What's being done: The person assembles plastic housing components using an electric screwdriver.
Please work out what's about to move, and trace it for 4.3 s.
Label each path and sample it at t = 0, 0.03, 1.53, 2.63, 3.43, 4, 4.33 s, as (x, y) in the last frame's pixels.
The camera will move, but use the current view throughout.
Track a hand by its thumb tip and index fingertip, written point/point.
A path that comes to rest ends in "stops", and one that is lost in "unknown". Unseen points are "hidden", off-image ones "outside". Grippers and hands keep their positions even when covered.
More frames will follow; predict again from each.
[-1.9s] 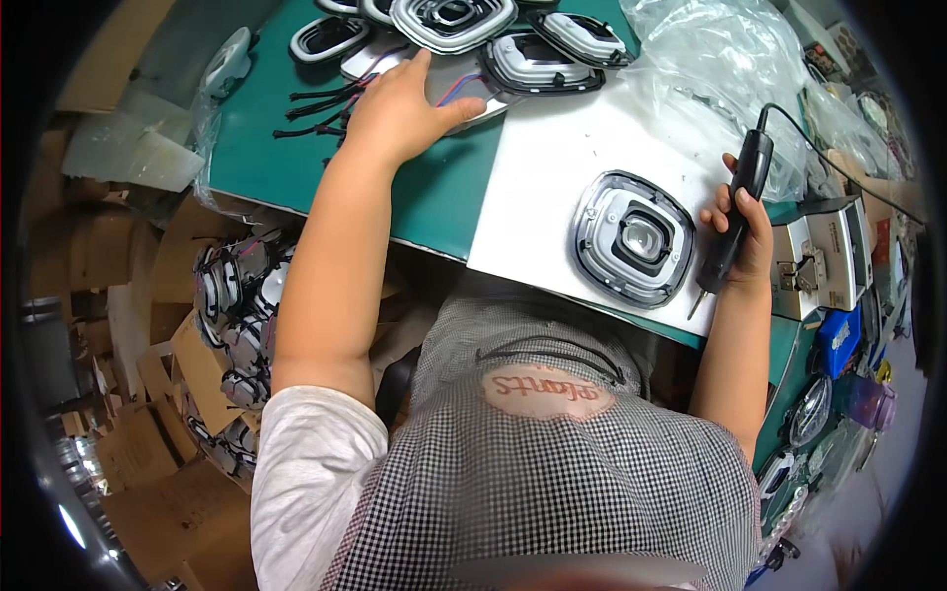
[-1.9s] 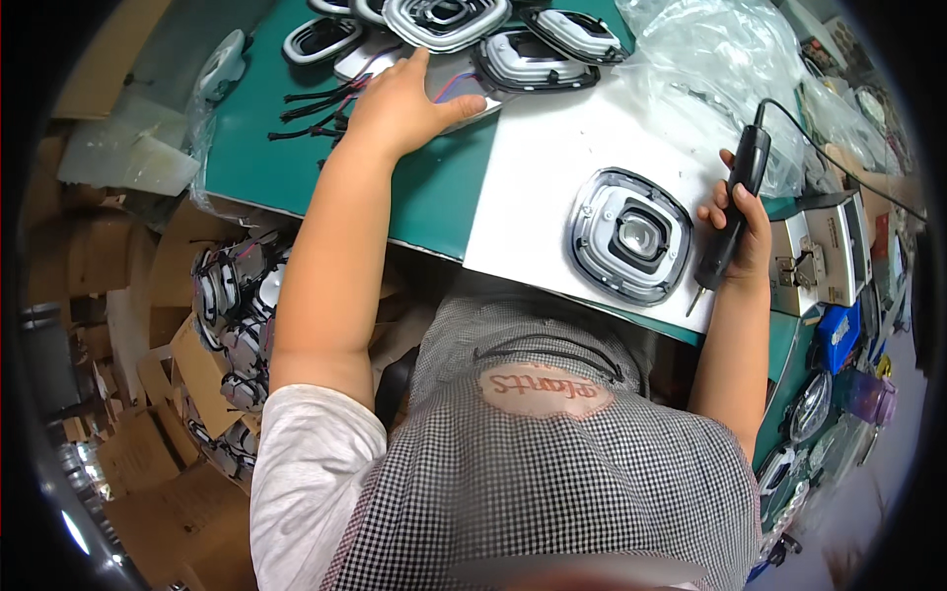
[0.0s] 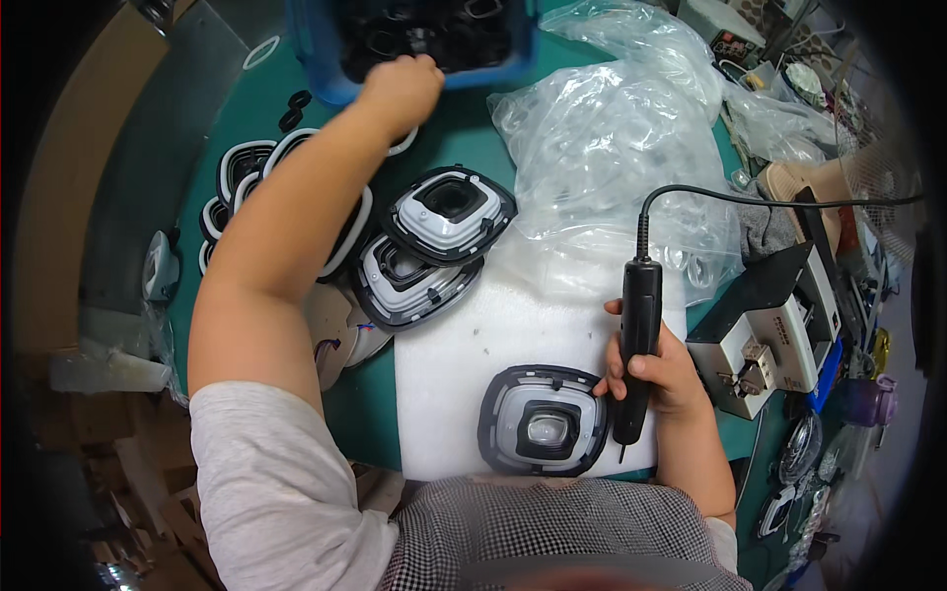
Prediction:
black electric screwdriver: (638, 349) (638, 349) (633, 352) (630, 353) (633, 365) (632, 372) (633, 376)
blue plastic bin: (414, 37) (424, 37) (407, 33) (410, 85) stops
small black plastic ring: hidden hidden hidden (455, 124) (550, 424) stops
left hand: (420, 90)/(422, 82) (430, 99)/(432, 90) (425, 117)/(414, 116) (468, 145)/(451, 136) (523, 438)/(529, 432) stops

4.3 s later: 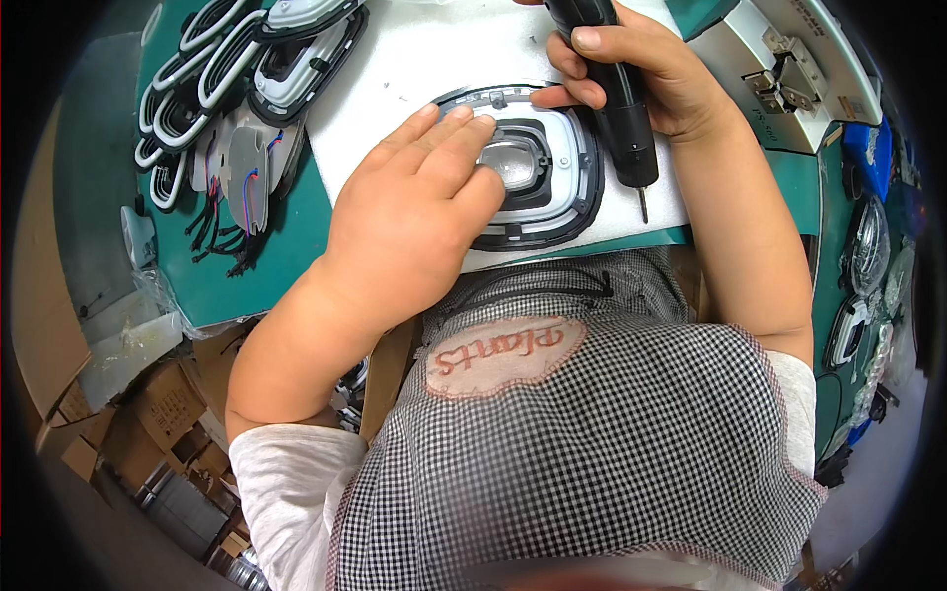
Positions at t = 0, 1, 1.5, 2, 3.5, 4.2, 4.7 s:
black electric screwdriver: (613, 74) (646, 38) (879, 166) hidden (770, 171) (717, 154) hidden
black and white plastic housing: (512, 167) (512, 167) (512, 167) (512, 167) (515, 167) (516, 165) (549, 160)
gray plate with red and blue wires: (247, 174) (222, 179) (222, 174) (95, 190) (514, 165) (513, 163) (544, 156)
left hand: (472, 193)/(471, 180) (255, 177)/(197, 152) (252, 197)/(207, 165) (142, 257)/(97, 193) (499, 247)/(510, 124) (498, 245)/(511, 125) (523, 242)/(517, 108)
right hand: (582, 37)/(526, 2) (647, 36)/outside unknown

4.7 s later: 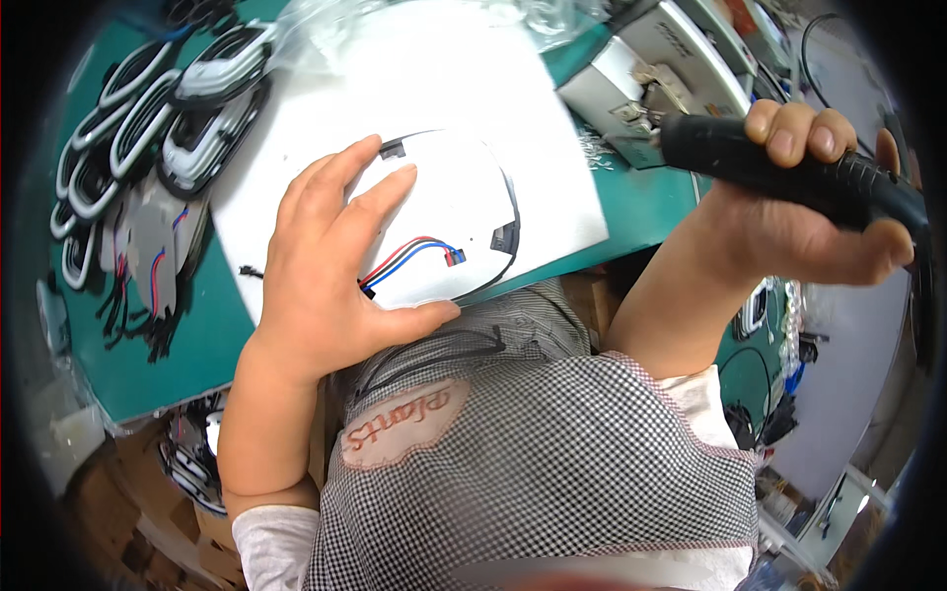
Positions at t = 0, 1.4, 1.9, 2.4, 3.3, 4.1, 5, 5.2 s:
black electric screwdriver: (792, 167) (595, 206) (514, 202) (396, 284) (752, 102) (670, 54) (519, 85) (501, 84)
black and white plastic housing: (438, 219) (436, 214) (441, 215) (435, 220) (148, 331) (237, 496) hidden hidden
gray plate with red and blue wires: (434, 216) (428, 214) (429, 214) (419, 223) (134, 358) (234, 496) hidden hidden
left hand: (423, 299)/(409, 173) (428, 285)/(383, 141) (429, 286)/(394, 135) (442, 285)/(394, 137) (206, 392)/(107, 395) (216, 508)/(225, 497) outside outside
right hand: (895, 322)/(883, 134) (803, 479)/(795, 16) (731, 484)/outside unknown

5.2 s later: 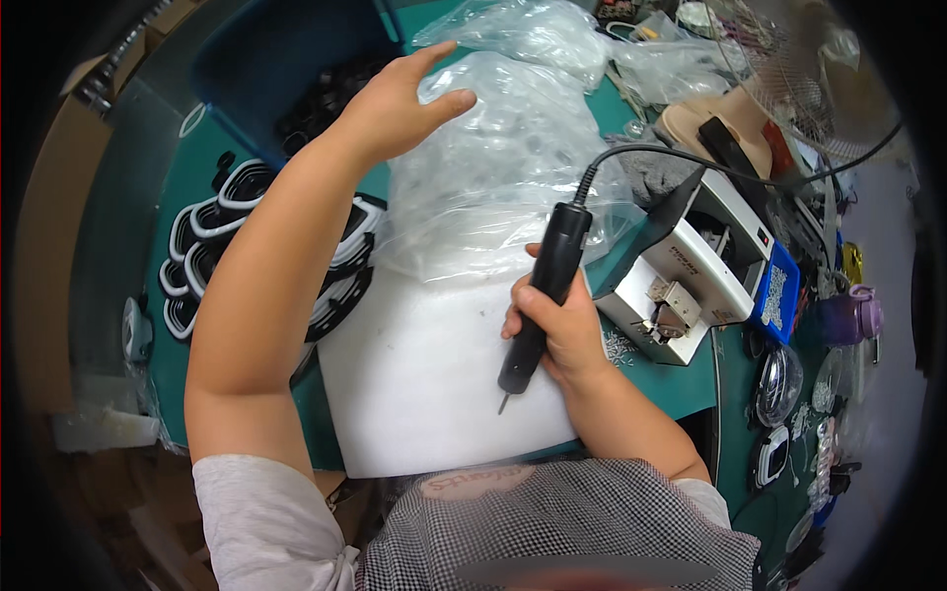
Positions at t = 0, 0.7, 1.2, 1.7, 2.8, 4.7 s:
black electric screwdriver: (545, 298) (553, 290) (560, 291) (558, 286) (604, 303) (587, 303)
black and white plastic housing: (258, 251) (258, 251) (258, 251) (244, 249) (476, 390) (476, 390)
left hand: (467, 97)/(445, 47) (472, 268)/(482, 240) (269, 181)/(260, 165) (246, 265)/(241, 250) (441, 329)/(429, 311) (453, 382)/(446, 358)
right hand: (518, 292)/(529, 249) (529, 274)/(540, 240) (545, 270)/(551, 238) (544, 260)/(551, 230) (649, 277)/(586, 225) (624, 259)/(576, 213)

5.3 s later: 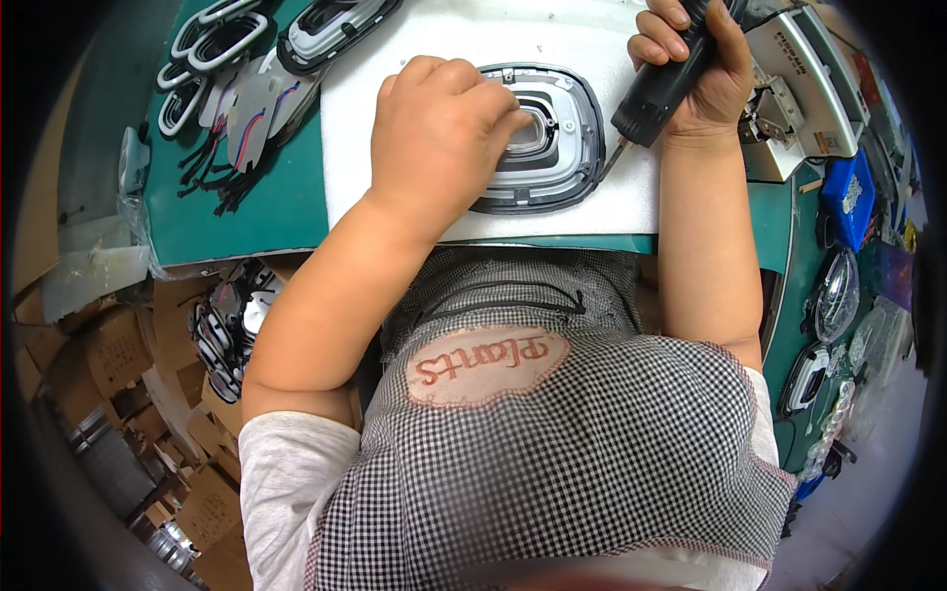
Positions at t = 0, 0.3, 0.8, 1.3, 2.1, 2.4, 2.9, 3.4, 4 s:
black electric screwdriver: (670, 66) (676, 67) (682, 42) (675, 33) (661, 32) (665, 57) (651, 76) (645, 81) (640, 90)
small black plastic ring: hidden hidden hidden outside outside (517, 131) stops
left hand: (514, 122)/(500, 115) (512, 206)/(518, 142) (510, 191)/(520, 133) outside outside (496, 163)/(495, 144) (495, 151)/(491, 143) (492, 163)/(492, 140) (471, 163)/(484, 138)
right hand: (727, 12)/outside (730, 13)/outside (717, 23)/outside (698, 22)/outside (695, 15)/outside (699, 8)/outside (690, 5)/outside stops

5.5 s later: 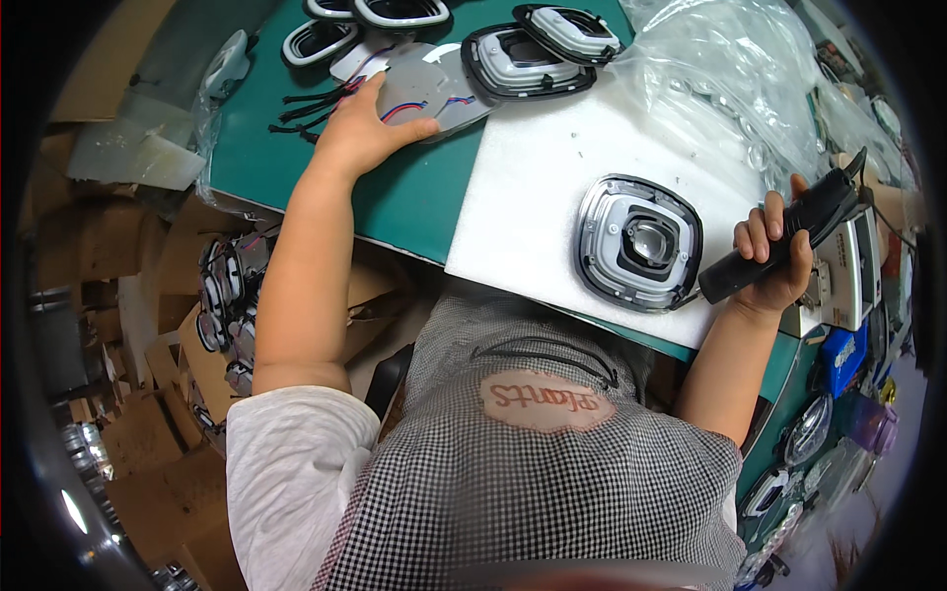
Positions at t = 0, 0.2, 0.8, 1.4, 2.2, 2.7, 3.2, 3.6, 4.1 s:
black electric screwdriver: (780, 233) (810, 272) (869, 396) (859, 345) (807, 306) (802, 282) (806, 272) (878, 371) (873, 346)
gray plate with red and blue wires: (408, 95) (403, 78) (564, 84) (608, 156) (652, 244) (650, 243) (649, 247) (658, 246) (663, 253)
left hand: (432, 129)/(375, 78) (418, 112)/(367, 60) (514, 159)/(482, 26) (550, 220)/(549, 93) (620, 296)/(662, 225) (620, 297)/(663, 227) (624, 300)/(662, 234) (612, 298)/(650, 229) (611, 298)/(652, 227)
right hand: (808, 241)/(792, 171) (836, 283)/(827, 201) (883, 423)/(907, 395) (890, 373)/(892, 314) (853, 414)/(858, 260) (837, 435)/(873, 228) (846, 371)/(861, 193) unknown

